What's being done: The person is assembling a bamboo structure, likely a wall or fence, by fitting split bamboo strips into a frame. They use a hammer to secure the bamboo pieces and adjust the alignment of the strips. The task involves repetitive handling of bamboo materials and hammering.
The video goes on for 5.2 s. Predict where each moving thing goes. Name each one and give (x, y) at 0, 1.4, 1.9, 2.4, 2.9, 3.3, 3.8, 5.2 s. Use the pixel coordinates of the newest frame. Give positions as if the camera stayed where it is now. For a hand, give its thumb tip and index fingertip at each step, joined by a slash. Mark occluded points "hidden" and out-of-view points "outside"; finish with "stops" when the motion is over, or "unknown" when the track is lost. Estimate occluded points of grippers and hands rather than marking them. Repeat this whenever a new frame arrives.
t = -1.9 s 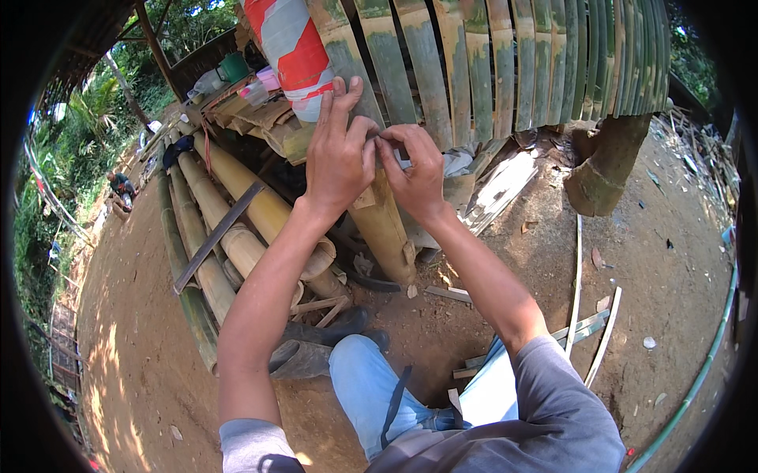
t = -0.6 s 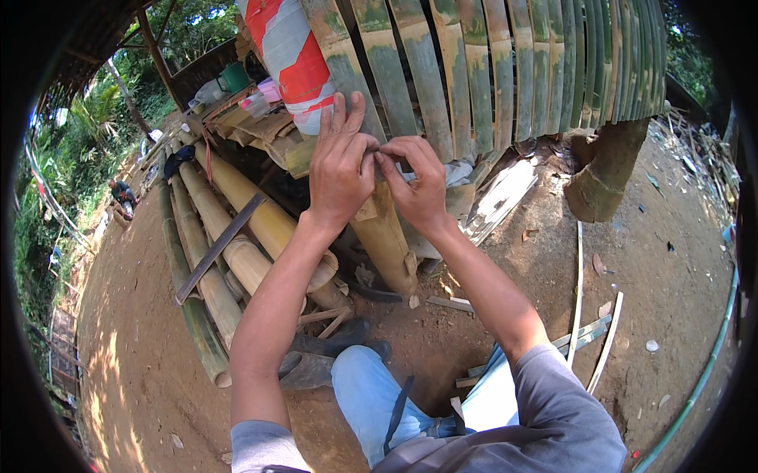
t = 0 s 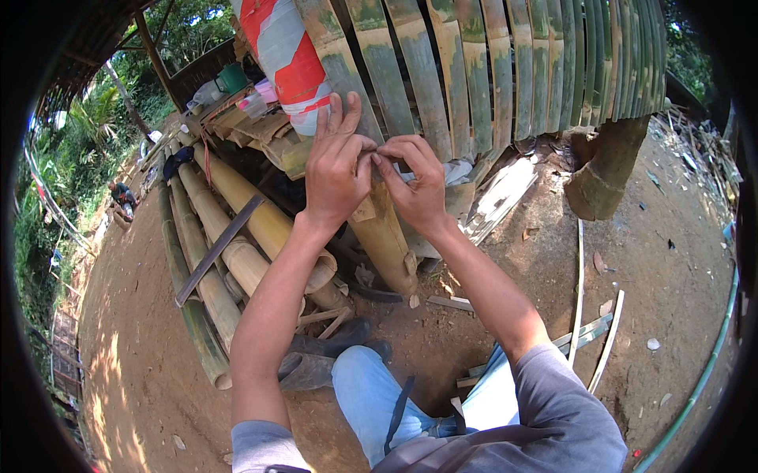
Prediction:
wooden-handled hatchet: hidden (515, 456) (536, 434) (554, 421) (491, 230) (437, 210) (427, 203) (412, 193)
gray-green bamboo slat: hidden hidden hidden (342, 94) (348, 90) (344, 76) (339, 59) (339, 55)

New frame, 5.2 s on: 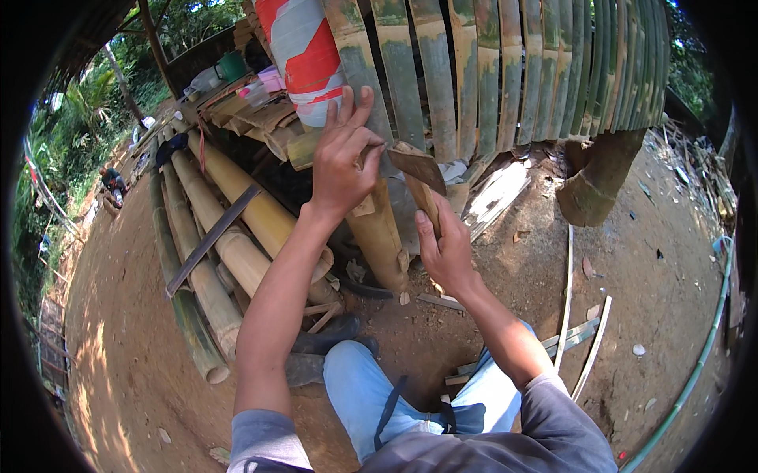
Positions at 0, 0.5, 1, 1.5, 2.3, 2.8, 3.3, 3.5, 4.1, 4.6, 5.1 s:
wooden-handled hatchet: (423, 189) (417, 187) (433, 193) (449, 185) (414, 186) (412, 185) (413, 184) (414, 186) (416, 184) (432, 179) (425, 181)
gray-green bamboo slat: (353, 47) (354, 51) (358, 52) (351, 47) outside outside outside outside outside (357, 44) (352, 54)
left hand: (375, 146)/(374, 143) (376, 145)/(373, 145) (376, 147)/(373, 147) (376, 143)/(372, 141) (368, 146)/(359, 135) outside outside outside outside outside outside
right hand: (420, 215)/(424, 191) (418, 214)/(425, 190) (421, 215)/(428, 189) (410, 183)/(418, 178) (391, 159)/(387, 175) (391, 159)/(388, 174) (391, 162)/(388, 178) (392, 161)/(389, 177) (394, 161)/(390, 175) (398, 162)/(392, 183) (400, 168)/(391, 181)

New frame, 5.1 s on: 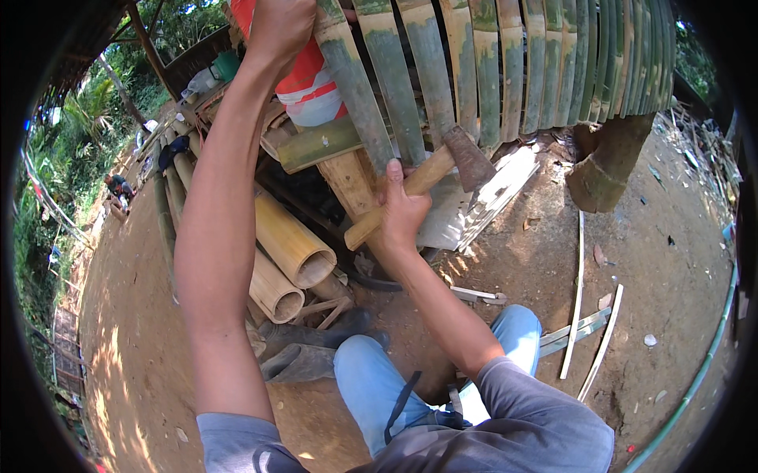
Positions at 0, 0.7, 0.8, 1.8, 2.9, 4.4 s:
wooden-handled hatchet: (424, 179) (466, 233) (449, 213) (447, 217) (476, 197) (462, 270)
gray-green bamboo slat: (338, 47) (356, 49) (355, 50) (362, 45) (361, 40) outside
right hand: (399, 163)/(391, 177) (410, 214)/(420, 209) (407, 209)/(419, 208) (415, 202)/(420, 199) (420, 199)/(423, 194) (447, 286)/(449, 294)

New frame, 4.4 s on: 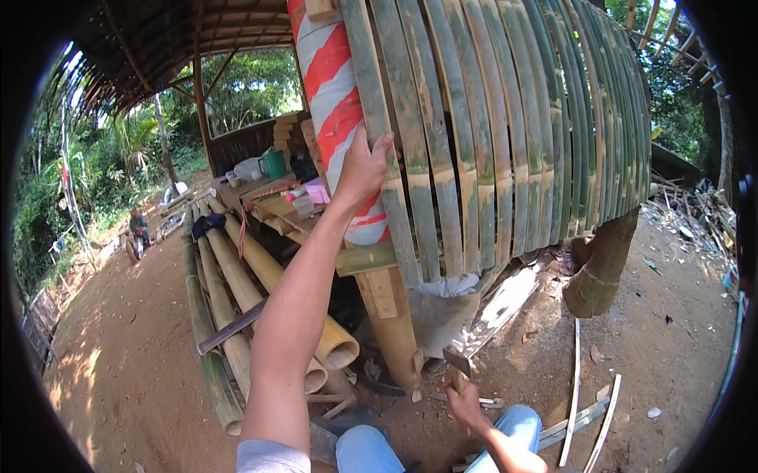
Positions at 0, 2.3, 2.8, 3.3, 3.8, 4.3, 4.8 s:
wooden-handled hatchet: (458, 372) hidden outside hidden hidden hidden hidden
gray-green bamboo slat: (378, 118) (371, 141) stops
green bamboo strip with a tan end: (560, 434) (556, 433) (559, 427) (589, 434) (663, 394) (655, 327) (471, 169)
right hand: (445, 384)/(446, 391) (528, 447)/(528, 457) (548, 441)/(549, 451) (555, 426)/(562, 431) (650, 392)/(651, 395) (651, 347)/(650, 354) (482, 358)/(466, 360)

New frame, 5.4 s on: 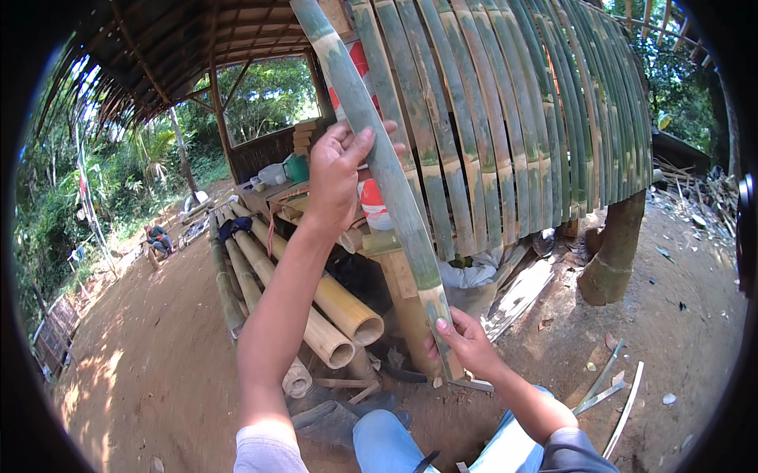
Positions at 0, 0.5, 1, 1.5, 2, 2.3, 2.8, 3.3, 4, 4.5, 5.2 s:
green bamboo strip with a tan end: (385, 171) (408, 163) (403, 149) (388, 156) (355, 215) (361, 184) (365, 179) (366, 128) (370, 118) (370, 123) (370, 125)
left hand: (371, 127)/(378, 118) (369, 174)/(365, 146) (383, 204)/(385, 204) (387, 197)/(389, 192) (358, 227)/(357, 206) (343, 193)/(317, 165) (348, 147)/(345, 138) (356, 80)/(351, 73) (356, 66)/(349, 59) stops
right hand: (443, 317)/(431, 323) (568, 159)/(578, 151) (548, 146)/(557, 126) (471, 225)/(472, 206) (490, 269)/(495, 270) (457, 308)/(451, 314) (430, 320)/(424, 319) (416, 278)/(410, 281) (408, 261)/(404, 265) stops

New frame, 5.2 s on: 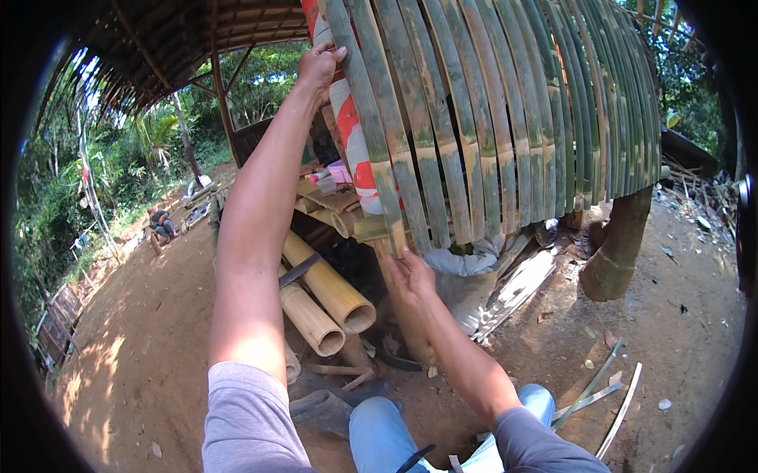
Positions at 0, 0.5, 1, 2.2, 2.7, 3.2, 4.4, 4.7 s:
green bamboo strip with a tan end: (367, 106) (368, 109) (372, 112) (616, 372) (605, 373) (605, 373) (605, 373) hidden
curved bamboo strip, pale inside and green outside: (622, 410) (622, 410) (622, 410) (622, 410) (614, 427) (609, 428) (505, 200) (460, 178)
right hand: (404, 245)/(402, 251) (407, 246)/(403, 250) (406, 244)/(404, 249) (588, 389)/(581, 396) outside outside (530, 300)/(525, 293) (572, 228)/(578, 213)

